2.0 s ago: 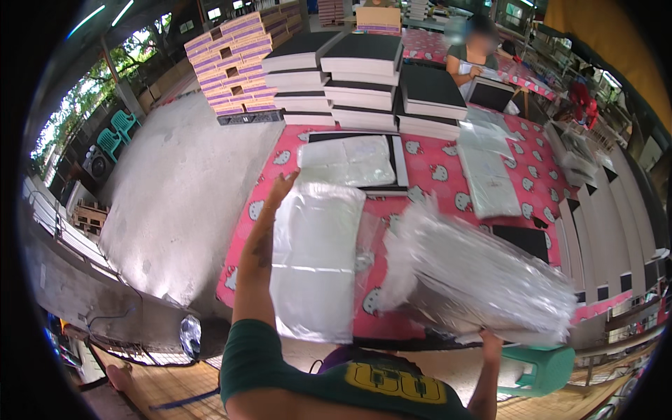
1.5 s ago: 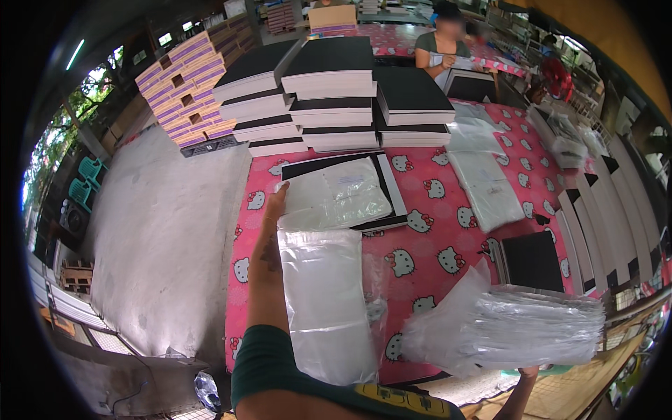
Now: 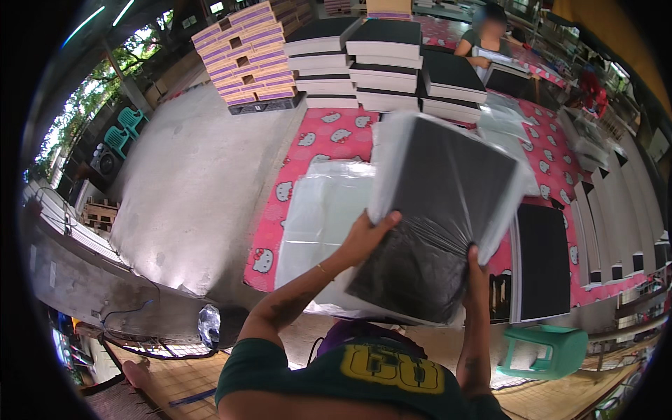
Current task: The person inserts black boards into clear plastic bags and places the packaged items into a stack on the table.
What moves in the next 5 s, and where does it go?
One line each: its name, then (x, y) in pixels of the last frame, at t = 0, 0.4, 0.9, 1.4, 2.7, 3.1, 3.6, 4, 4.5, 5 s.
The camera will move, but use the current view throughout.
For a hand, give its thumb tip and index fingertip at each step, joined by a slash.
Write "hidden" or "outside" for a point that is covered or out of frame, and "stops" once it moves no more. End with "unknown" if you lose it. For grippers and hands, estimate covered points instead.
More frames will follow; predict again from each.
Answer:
stack of bagged black boards: (439, 215) (305, 162) (319, 141) (320, 139) (325, 136) stops
pile of clear plastic bags: (323, 226) (323, 226) (323, 226) (323, 226) (335, 231) (366, 254) (372, 260) stops
stack of black boards: (542, 262) (542, 262) (542, 262) (542, 262) (542, 262) (542, 262) (542, 262) (543, 269) (536, 293) (545, 252)
left hand: (395, 216)/(384, 211) (275, 156)/(275, 172) (298, 133)/(299, 149) (299, 132)/(299, 148) (335, 249)/(331, 223) (355, 242)/(348, 220) (502, 309)/(492, 300) (525, 288)/(513, 290) (517, 305)/(514, 298) (492, 308)/(489, 276)
right hand: (472, 248)/(469, 247) (339, 159)/(344, 173) (350, 143)/(355, 157) (354, 152)/(366, 166) (340, 274)/(349, 250) (492, 283)/(509, 276) (574, 290)/(575, 293) (566, 289)/(556, 297) (555, 319)/(532, 318) (544, 304)/(541, 290)

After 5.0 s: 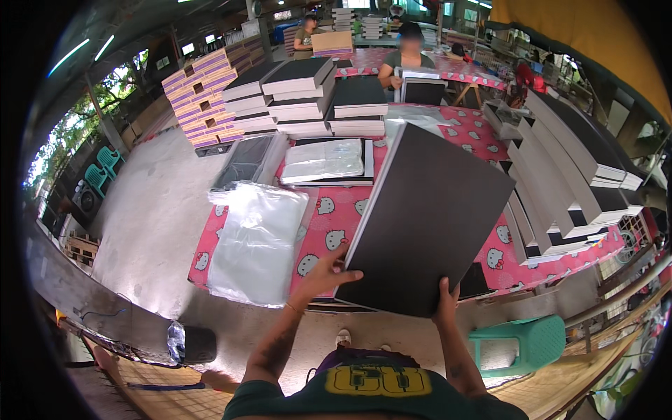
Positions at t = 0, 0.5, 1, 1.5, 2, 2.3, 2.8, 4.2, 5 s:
stack of black boards: (425, 223) (366, 235) (373, 218) (361, 221) (365, 225) (365, 229) (348, 220) (348, 259) (334, 263)
left hand: (359, 275)/(356, 248) (328, 266)/(329, 255) (330, 239)/(326, 220) (326, 240)/(313, 219) (330, 253)/(298, 218) (327, 258)/(296, 223) (316, 252)/(285, 222) (314, 234)/(321, 242) (270, 269)/(273, 269)
right hand: (443, 278)/(448, 268) (397, 275)/(408, 257) (403, 259)/(419, 239) (397, 255)/(415, 236) (392, 255)/(394, 245) (387, 253)/(396, 243) (386, 247)/(395, 236) (381, 251)/(386, 255) (304, 300)/(304, 292)

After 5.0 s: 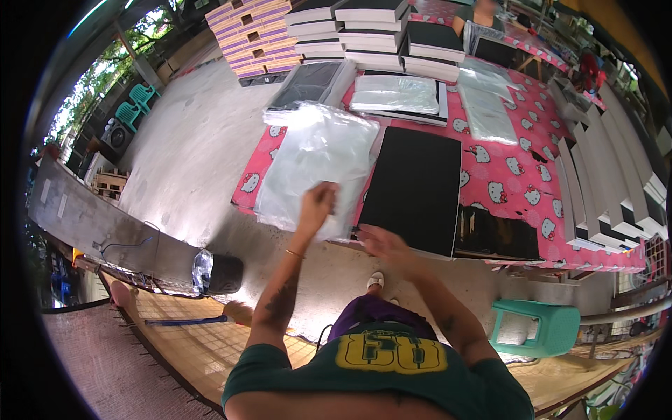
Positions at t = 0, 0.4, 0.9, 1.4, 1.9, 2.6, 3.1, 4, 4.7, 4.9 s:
clear plastic bag: (326, 178) (389, 209) (424, 250) (451, 256) (446, 275) (422, 287) (407, 257) (441, 186) (443, 109) (447, 108)
black board with white back: (413, 189) (413, 189) (413, 189) (413, 189) (413, 189) (413, 189) (420, 194) (439, 180) (440, 122) (443, 123)
left hand: (339, 193)/(340, 194) (369, 225)/(366, 224) (354, 216)/(350, 216) (378, 228)/(379, 229) (386, 238)/(396, 243) (348, 263)/(364, 251) (358, 242)/(356, 223) (341, 167)/(357, 156) (378, 124)/(381, 116) (371, 115)/(374, 107)
right hand: (375, 231)/(373, 223) (388, 240)/(388, 236) (458, 253)/(458, 236) (487, 262)/(492, 257) (474, 296)/(470, 294) (473, 299)/(458, 295) (445, 266)/(458, 247) (537, 213)/(526, 190) (512, 161)/(506, 148) (517, 146)/(511, 131)

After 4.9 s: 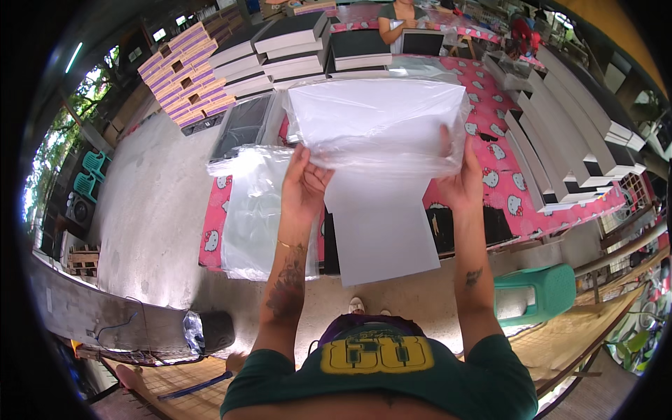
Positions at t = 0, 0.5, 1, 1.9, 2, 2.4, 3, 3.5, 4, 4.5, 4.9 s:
clear plastic bag: (378, 128) (380, 114) (380, 128) (477, 190) (476, 194) (479, 188) (485, 190) stops
black board with white back: (378, 144) (377, 137) (378, 134) (478, 190) (476, 194) (479, 188) (485, 190) stops
clear plastic bag: hidden hidden hidden hidden hidden (266, 229) (307, 229) (371, 254) (350, 265) (379, 260) (381, 237)
left hand: (306, 153)/(307, 143) (302, 142)/(302, 133) (312, 163)/(316, 154) (356, 228)/(356, 225) (312, 239)/(310, 233) (268, 240)/(269, 240) (305, 233)/(303, 236) (289, 240)/(276, 230) (280, 142)/(273, 139) (351, 253)/(362, 244) (329, 239)/(322, 226)
right hand: (462, 143)/(452, 129) (484, 121)/(475, 101) (442, 165)/(438, 159) (506, 228)/(506, 225) (511, 232)/(514, 227) (486, 218)/(483, 218) (341, 240)/(339, 231) (435, 237)/(425, 230) (394, 268)/(392, 260) (433, 254)/(432, 240) (448, 244)/(461, 254)

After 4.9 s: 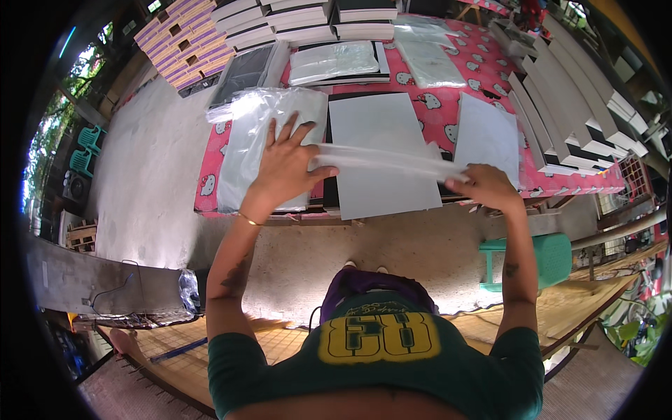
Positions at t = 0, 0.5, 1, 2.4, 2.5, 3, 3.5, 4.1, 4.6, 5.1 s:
clear plastic bag: (386, 163) (409, 234) (389, 251) (376, 66) (373, 70) (403, 68) (491, 132) (498, 147) (495, 147) (484, 148)
black board with white back: (382, 153) (382, 153) (382, 153) (374, 71) (373, 75) (404, 70) (490, 133) (497, 147) (494, 147) (483, 148)
left hand: (333, 157)/(326, 145) (354, 213)/(367, 215) (327, 234)/(339, 225) (307, 106)/(312, 102) (313, 123)/(317, 119) (352, 115)/(349, 122) (444, 139)/(447, 138) (454, 161)/(451, 155) (452, 173)/(447, 172) (449, 185)/(448, 185)
right hand: (453, 179)/(466, 192) (474, 215)/(457, 211) (445, 276)/(431, 266) (446, 100)/(438, 95) (436, 115)/(429, 112) (442, 117)/(440, 113) (516, 167)/(515, 166) (507, 204)/(516, 203) (512, 195)/(517, 191) (511, 198)/(513, 193)

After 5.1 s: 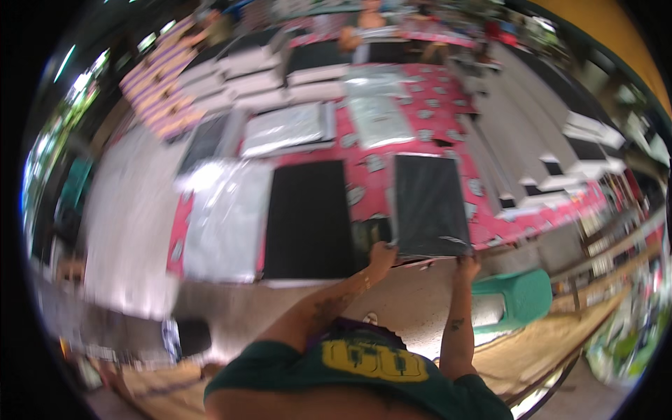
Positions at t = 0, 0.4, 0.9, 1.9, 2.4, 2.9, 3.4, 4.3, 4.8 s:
clear plastic bag: hidden hidden (223, 230) (296, 256) (308, 263) (312, 271) (299, 263) (323, 311) (332, 304)
left hand: (394, 249)/(393, 248) (275, 241)/(271, 232) (227, 229)/(226, 234) (228, 220)/(229, 217) (196, 224)/(200, 215) (294, 248)/(293, 239) (326, 269)/(323, 267) (315, 313)/(318, 282) (280, 299)/(273, 287)
right hand: (466, 251)/(469, 244) (478, 260)/(483, 255) (261, 273)/(254, 275) (343, 252)/(345, 248) (398, 256)/(404, 247) (350, 269)/(338, 265) (343, 279)/(341, 272) (342, 329)/(341, 322) (401, 305)/(404, 296)

